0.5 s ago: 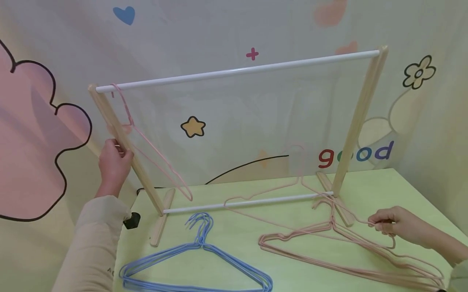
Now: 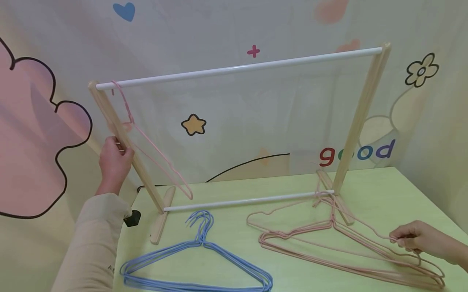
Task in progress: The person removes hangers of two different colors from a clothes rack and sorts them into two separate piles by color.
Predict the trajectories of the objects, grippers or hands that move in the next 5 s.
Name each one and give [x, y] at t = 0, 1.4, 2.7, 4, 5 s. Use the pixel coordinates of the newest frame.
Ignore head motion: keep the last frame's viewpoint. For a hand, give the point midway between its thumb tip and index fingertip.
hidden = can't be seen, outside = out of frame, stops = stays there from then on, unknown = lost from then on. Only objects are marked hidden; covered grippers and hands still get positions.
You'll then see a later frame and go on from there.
pink wire hanger: [327, 222] [340, 237] hidden hidden hidden
right hand: [384, 236] [401, 243] [250, 188] [185, 169] [170, 177]

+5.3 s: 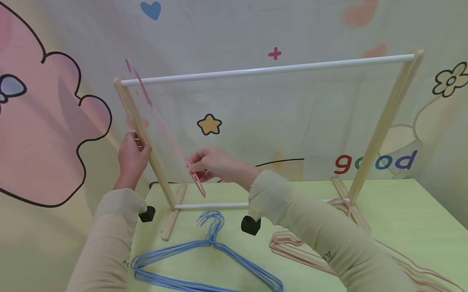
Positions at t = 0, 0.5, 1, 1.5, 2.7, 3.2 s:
pink wire hanger: [164, 132] [191, 125] [218, 134] [239, 166] [211, 252] [215, 262]
right hand: [194, 168] [227, 165] [265, 177] [292, 202] [266, 260] [280, 267]

